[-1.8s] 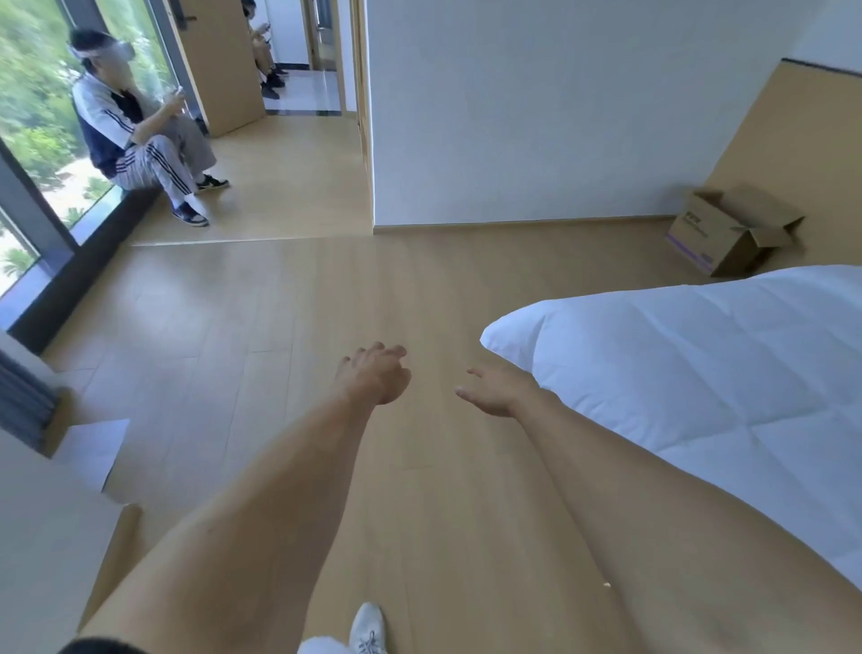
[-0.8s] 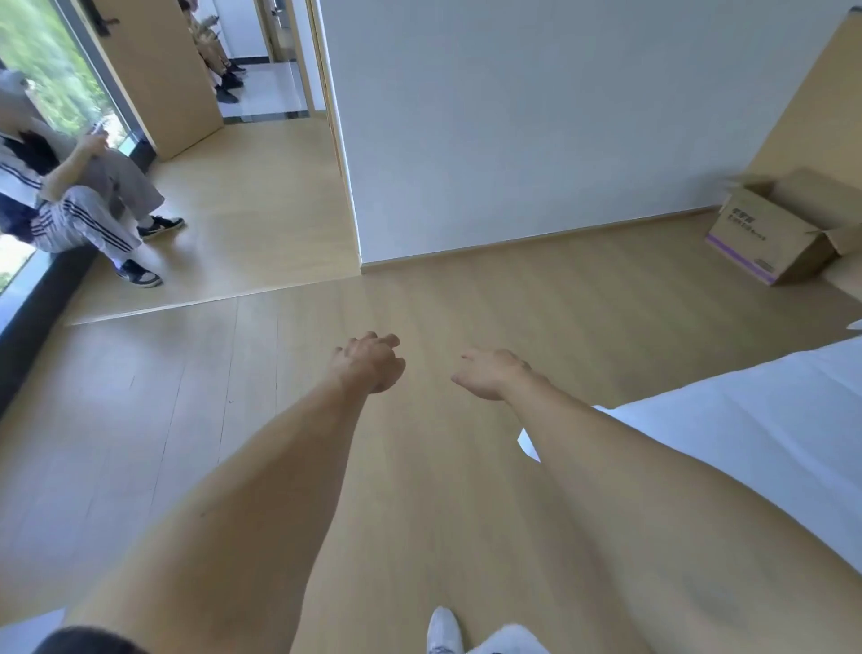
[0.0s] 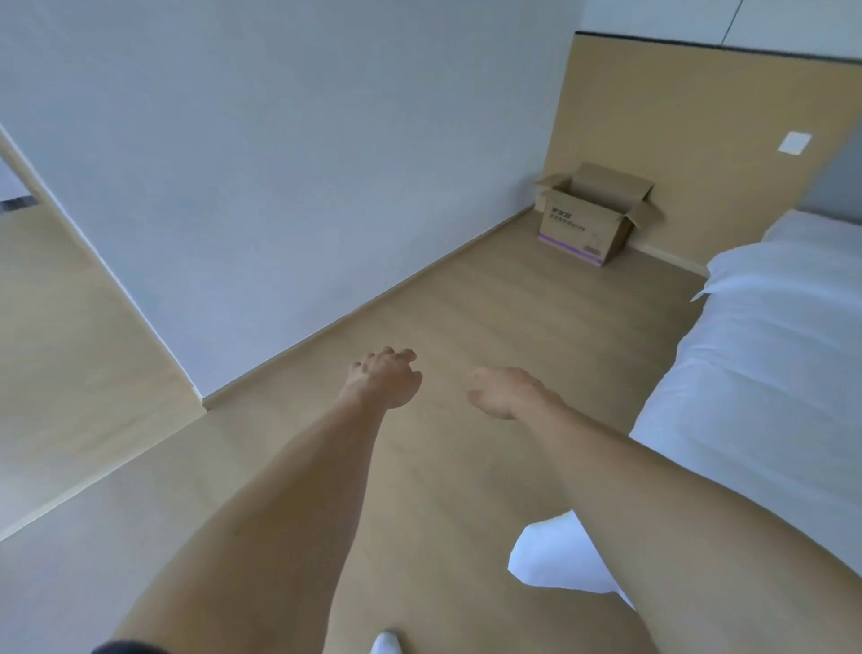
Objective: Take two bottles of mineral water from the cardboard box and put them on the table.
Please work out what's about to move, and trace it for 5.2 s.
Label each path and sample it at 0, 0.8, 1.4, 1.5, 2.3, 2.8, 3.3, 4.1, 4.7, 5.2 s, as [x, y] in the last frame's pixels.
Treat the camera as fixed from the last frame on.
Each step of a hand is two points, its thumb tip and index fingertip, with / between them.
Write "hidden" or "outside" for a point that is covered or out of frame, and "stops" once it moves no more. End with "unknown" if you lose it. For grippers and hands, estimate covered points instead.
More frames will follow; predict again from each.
left hand: [413, 369]/[411, 352] [464, 246]/[464, 242] [496, 196]/[497, 195] [500, 189]/[502, 189] [519, 154]/[522, 157] [551, 128]/[552, 132] [579, 120]/[580, 123] [602, 126]/[602, 129] [608, 153]/[609, 156] [593, 191]/[596, 191]
right hand: [466, 392]/[476, 373] [490, 267]/[503, 264] [520, 217]/[533, 217] [523, 209]/[538, 208] [537, 161]/[547, 164] [569, 136]/[578, 139] [594, 124]/[600, 129] [619, 131]/[625, 137] [622, 162]/[627, 167] [610, 197]/[616, 202]

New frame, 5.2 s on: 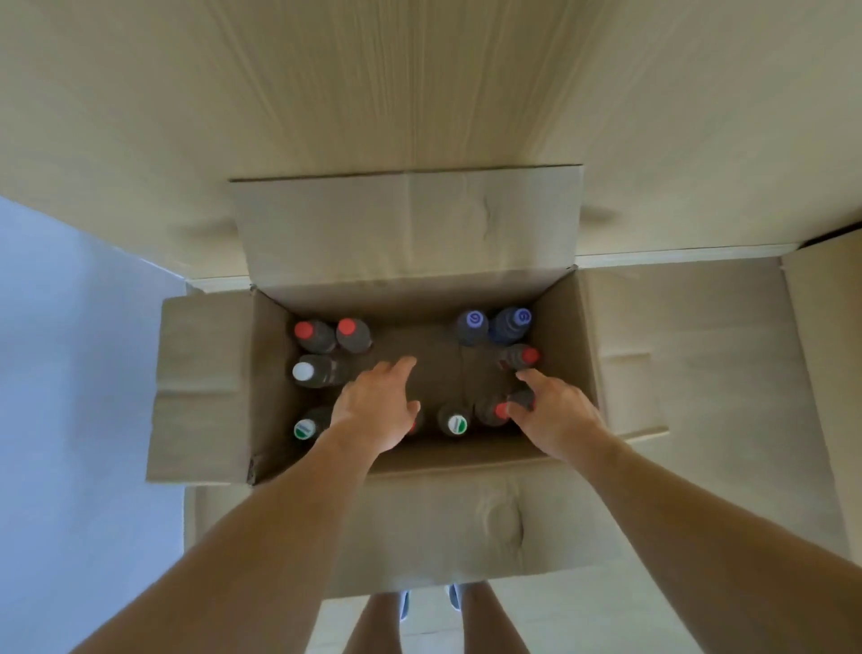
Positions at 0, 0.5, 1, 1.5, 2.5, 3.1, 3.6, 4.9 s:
blue-capped Ganten water bottle: [471, 328] [471, 328] [472, 325] [459, 331] [421, 343] [596, 16] hidden hidden
blue-capped Ganten water bottle: [510, 325] [510, 325] [506, 325] [490, 326] [496, 350] outside hidden hidden
left hand: [418, 400]/[413, 351] [461, 355]/[452, 312] [478, 341]/[459, 318] [464, 346]/[449, 323] [439, 272]/[423, 300] unknown
right hand: [505, 399]/[517, 367] [505, 343]/[532, 308] [505, 333]/[526, 310] [487, 335]/[496, 312] [501, 268]/[467, 306] unknown

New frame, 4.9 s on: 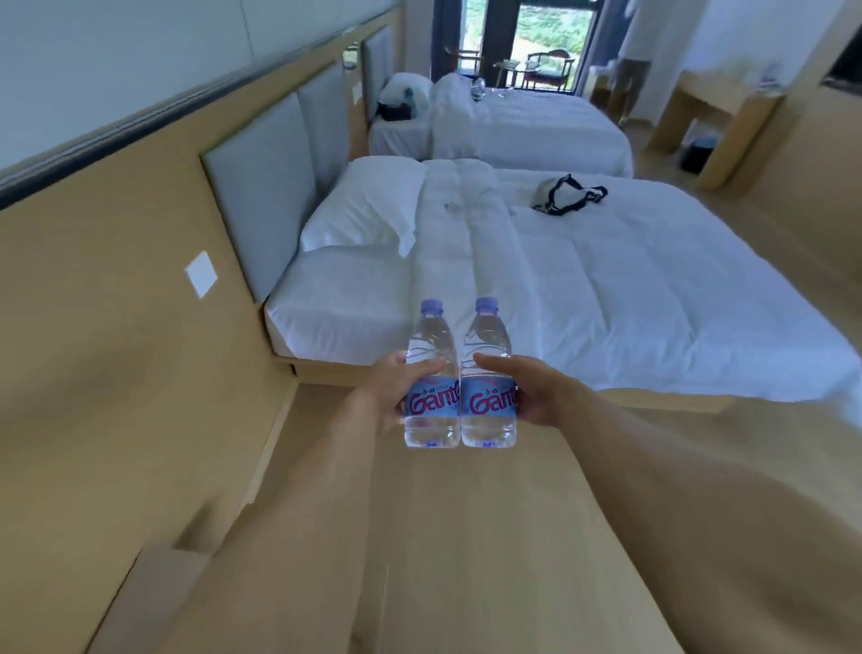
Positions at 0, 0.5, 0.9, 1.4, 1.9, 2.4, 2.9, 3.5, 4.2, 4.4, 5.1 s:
blue-capped Ganten water bottle: [431, 380] [668, 395] outside outside outside outside outside outside outside outside outside
blue-capped Ganten water bottle: [488, 379] [727, 418] outside outside outside outside outside outside outside outside outside
left hand: [449, 365]/[439, 365] [698, 387]/[667, 378] outside/[861, 419] outside outside outside outside outside outside outside outside
right hand: [470, 366]/[469, 369] [724, 392]/[696, 400] outside outside outside outside outside outside outside outside outside

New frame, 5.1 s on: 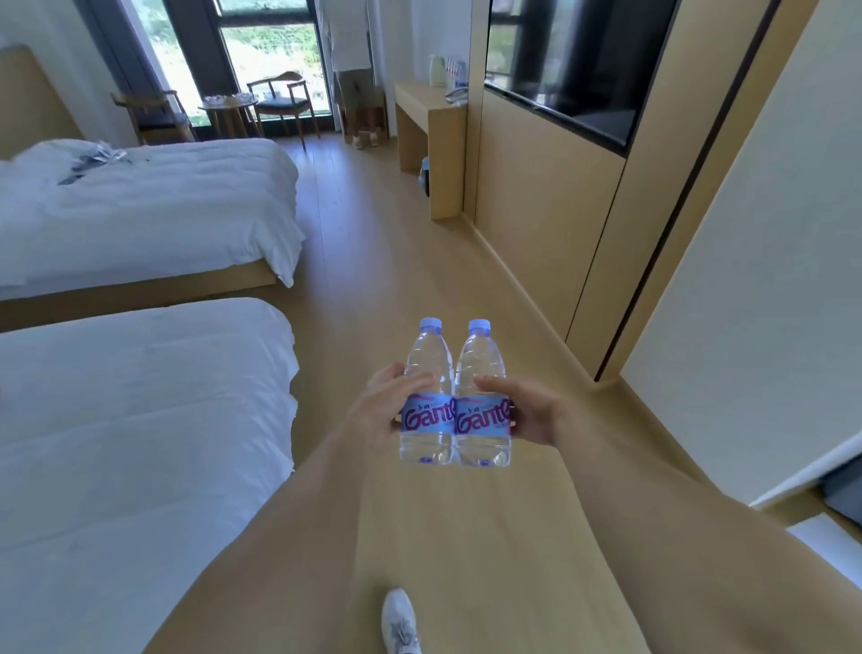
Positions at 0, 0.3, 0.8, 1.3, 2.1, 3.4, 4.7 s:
blue-capped Ganten water bottle: [427, 396] [414, 324] [384, 245] [384, 201] [377, 160] [367, 111] [356, 92]
blue-capped Ganten water bottle: [482, 398] [458, 327] [417, 246] [410, 203] [397, 159] [381, 113] [368, 93]
left hand: [440, 380]/[430, 380] [424, 310]/[416, 315] [391, 232]/[385, 238] [389, 189]/[384, 196] [379, 148]/[377, 156] [370, 102]/[367, 108] [359, 85]/[357, 91]
right hand: [470, 384]/[470, 390] [448, 314]/[450, 323] [408, 235]/[410, 245] [404, 194]/[402, 205] [391, 150]/[391, 162] [378, 106]/[378, 116] [364, 87]/[365, 94]

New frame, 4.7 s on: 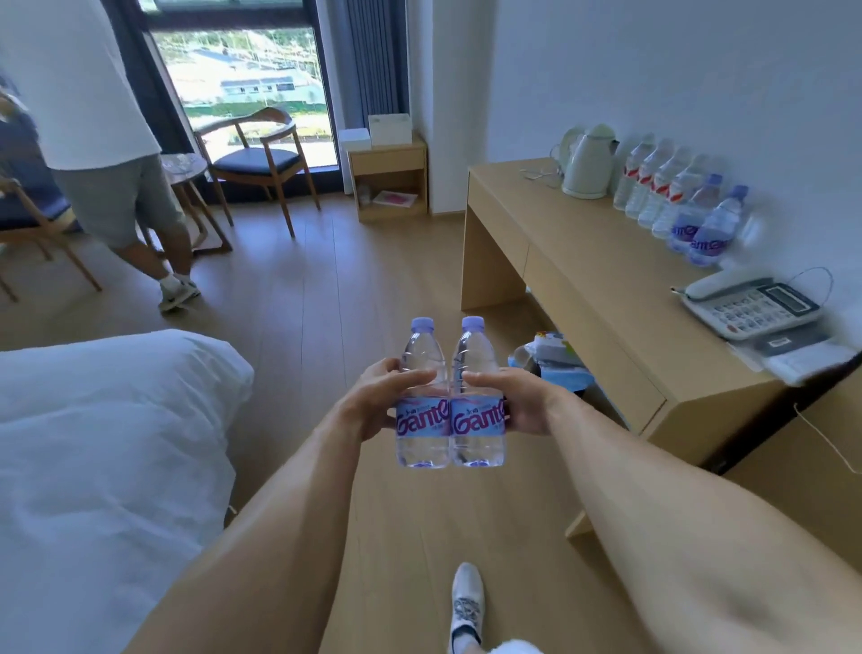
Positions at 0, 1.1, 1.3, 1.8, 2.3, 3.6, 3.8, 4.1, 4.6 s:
blue-capped Ganten water bottle: [423, 399] [463, 219] [452, 193] [478, 171] [561, 164] [601, 169] [601, 169] [597, 172] [607, 172]
blue-capped Ganten water bottle: [477, 398] [495, 226] [480, 200] [502, 178] [582, 171] [614, 180] stops
left hand: [438, 375]/[423, 373] [472, 204]/[469, 208] [460, 182]/[460, 184] [487, 162]/[487, 165] [570, 160]/[572, 159] [593, 172]/[613, 167] [593, 171]/[612, 169] [594, 176]/[610, 166] [608, 173]/[616, 168]
right hand: [460, 381]/[457, 386] [487, 212]/[483, 226] [473, 187]/[471, 202] [498, 169]/[500, 178] [579, 163]/[580, 174] [604, 187]/[630, 182] [603, 188]/[630, 185] [606, 177]/[632, 177] [616, 180]/[639, 179]

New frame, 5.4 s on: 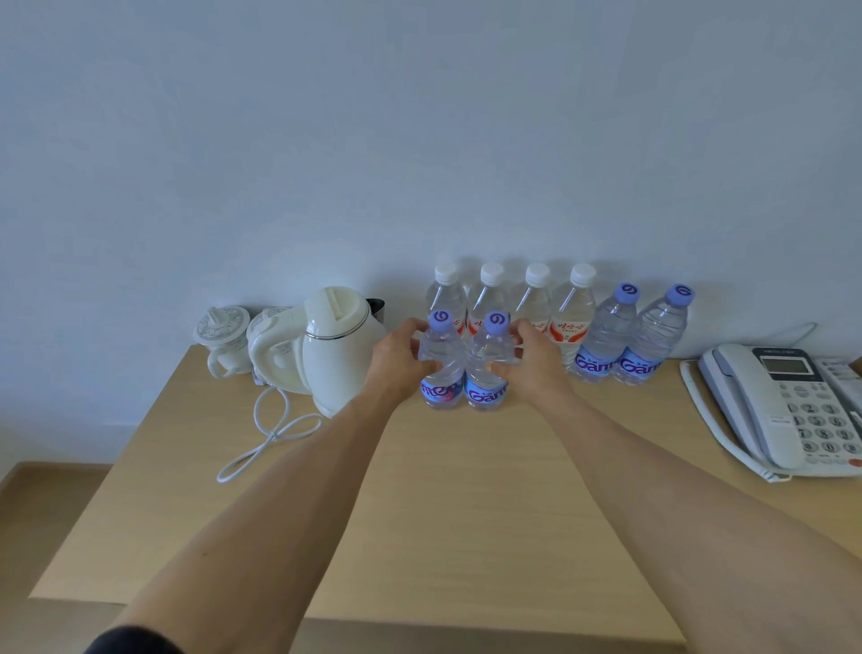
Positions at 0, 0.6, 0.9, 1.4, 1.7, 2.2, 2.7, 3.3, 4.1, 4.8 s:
blue-capped Ganten water bottle: [490, 363] [489, 362] [489, 363] [495, 365] [497, 365] [497, 369] [506, 371] [506, 371] hidden hidden
left hand: [435, 366]/[430, 333] [442, 360]/[428, 333] [444, 359]/[430, 334] [446, 357]/[433, 331] [447, 359]/[432, 333] [450, 363]/[431, 337] [437, 256]/[425, 242] [700, 324]/[687, 308] outside unknown
right hand: [487, 368]/[504, 337] [481, 365]/[504, 339] [484, 366]/[506, 337] [488, 367]/[510, 338] [490, 368]/[511, 338] [492, 370]/[510, 337] [528, 328]/[542, 307] [780, 392]/[804, 381] unknown

